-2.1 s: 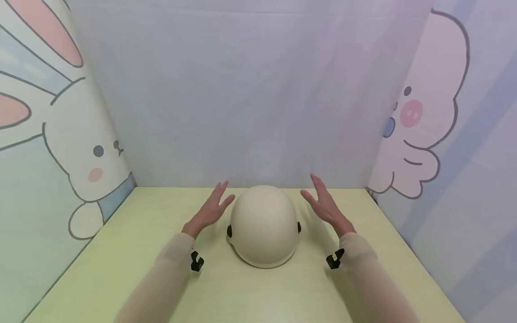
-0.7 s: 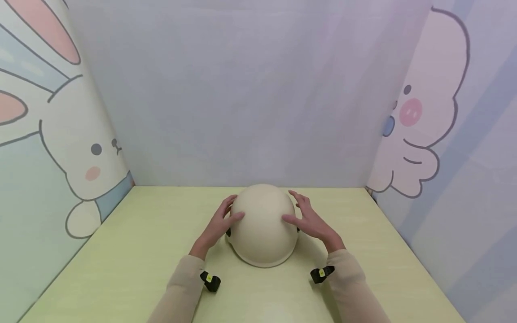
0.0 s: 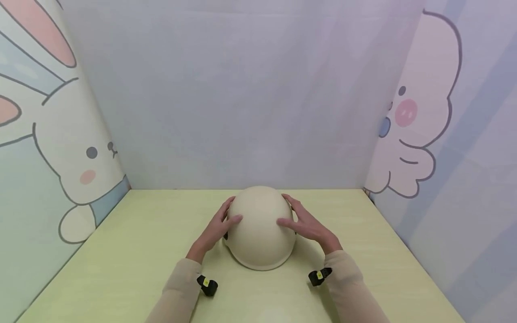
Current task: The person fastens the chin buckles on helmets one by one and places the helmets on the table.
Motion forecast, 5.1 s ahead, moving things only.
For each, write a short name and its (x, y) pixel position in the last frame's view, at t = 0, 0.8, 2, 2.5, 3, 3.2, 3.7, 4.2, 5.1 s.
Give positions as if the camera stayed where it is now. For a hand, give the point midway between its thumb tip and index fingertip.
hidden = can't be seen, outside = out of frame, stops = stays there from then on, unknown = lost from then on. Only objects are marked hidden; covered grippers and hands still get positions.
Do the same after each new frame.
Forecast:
cream helmet with black lining: (260, 228) (260, 227) (261, 223) (262, 220) (262, 218) stops

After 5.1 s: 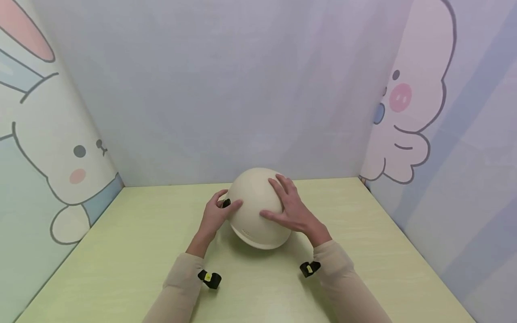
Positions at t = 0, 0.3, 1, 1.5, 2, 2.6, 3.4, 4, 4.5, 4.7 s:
cream helmet with black lining: (259, 208) (260, 208) (261, 205) (262, 202) (263, 201) (263, 198) (263, 195) (265, 193) stops
left hand: (232, 197) (233, 196) (235, 196) (232, 194) (236, 195) (239, 191) (238, 191) (242, 192) (251, 199) (253, 199)

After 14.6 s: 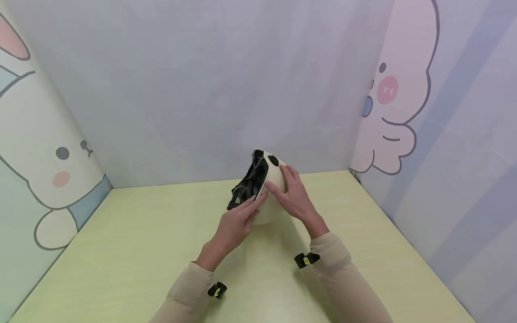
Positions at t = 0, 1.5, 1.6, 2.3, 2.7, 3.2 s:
left hand: (262, 205) (233, 188) (227, 190) (235, 204) (229, 206) (231, 207)

